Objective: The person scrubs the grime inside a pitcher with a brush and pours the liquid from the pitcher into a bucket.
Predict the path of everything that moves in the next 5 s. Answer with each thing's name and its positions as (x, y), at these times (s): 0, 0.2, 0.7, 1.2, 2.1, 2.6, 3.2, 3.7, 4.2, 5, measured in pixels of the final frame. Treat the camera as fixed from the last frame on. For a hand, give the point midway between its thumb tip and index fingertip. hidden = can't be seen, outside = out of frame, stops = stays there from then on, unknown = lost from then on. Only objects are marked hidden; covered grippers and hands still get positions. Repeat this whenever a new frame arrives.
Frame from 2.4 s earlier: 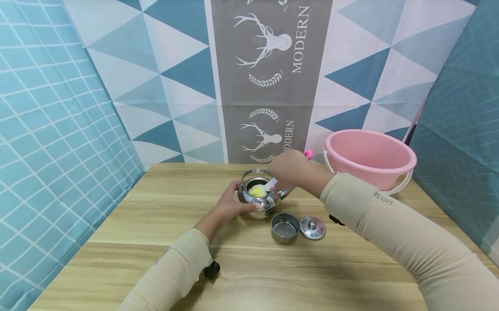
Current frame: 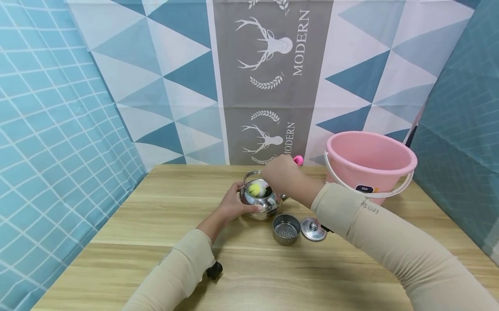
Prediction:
yellow sponge brush with pink handle: (270, 181) (270, 180) (274, 181) (278, 184) (272, 181) (278, 181) (280, 185) (279, 187) (275, 189) (272, 185)
right hand: (273, 191) (273, 192) (279, 180) (281, 187) (274, 184) (281, 183) (284, 188) (281, 191) (278, 194) (275, 195)

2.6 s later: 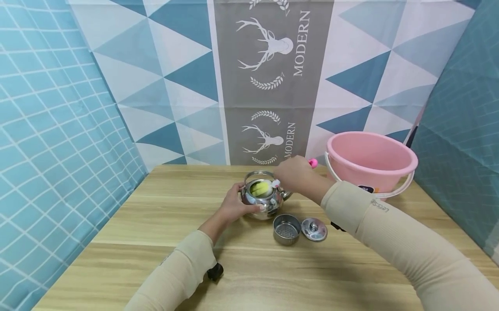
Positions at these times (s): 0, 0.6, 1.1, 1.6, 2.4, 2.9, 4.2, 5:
right hand: (281, 184) (284, 188) (282, 192) (278, 195) (276, 195) (279, 182) (273, 192) (274, 191)

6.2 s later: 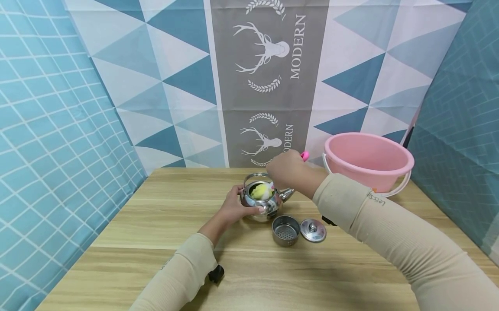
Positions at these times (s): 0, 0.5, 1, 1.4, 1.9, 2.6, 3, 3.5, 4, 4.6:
yellow sponge brush with pink handle: (274, 181) (275, 179) (277, 177) (280, 175) (282, 173) (287, 170) (290, 167) (296, 166) (306, 174) (307, 185)
right hand: (276, 183) (276, 180) (278, 178) (281, 176) (284, 174) (290, 172) (289, 170) (297, 170) (308, 182) (309, 195)

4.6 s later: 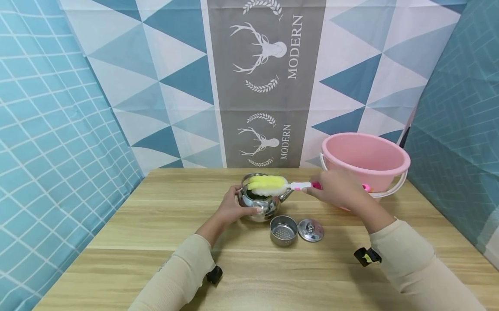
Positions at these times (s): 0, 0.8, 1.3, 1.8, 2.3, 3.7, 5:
yellow sponge brush with pink handle: (305, 185) (306, 199) (307, 201) (311, 202) (320, 200) (336, 213) (337, 216)
right hand: (307, 195) (306, 209) (307, 209) (307, 211) (317, 211) (335, 220) (335, 221)

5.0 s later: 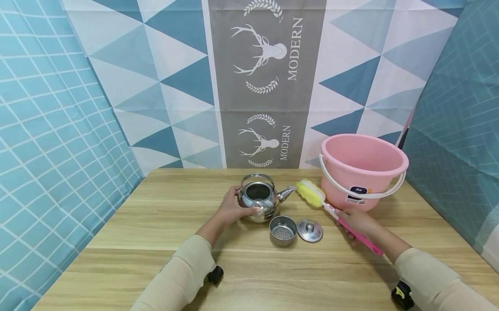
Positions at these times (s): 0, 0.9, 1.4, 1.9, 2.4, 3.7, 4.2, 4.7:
stainless steel pitcher (teapot): (259, 202) (259, 202) (259, 202) (259, 201) (259, 202) (258, 202) (262, 198) (266, 188)
left hand: (247, 199) (247, 199) (247, 199) (248, 199) (247, 199) (243, 194) (247, 190) (252, 181)
right hand: (334, 221) (337, 221) (335, 216) (324, 215) (308, 215) (273, 197) (273, 194) (276, 183)

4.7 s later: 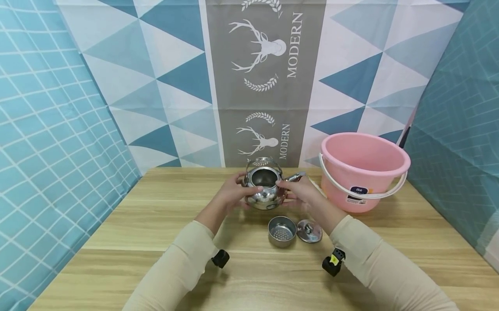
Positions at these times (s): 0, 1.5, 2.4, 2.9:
stainless steel pitcher (teapot): (264, 188) (301, 153) (312, 141) (326, 135)
left hand: (251, 181) (285, 142) (297, 130) (309, 124)
right hand: (275, 183) (316, 145) (329, 134) (342, 128)

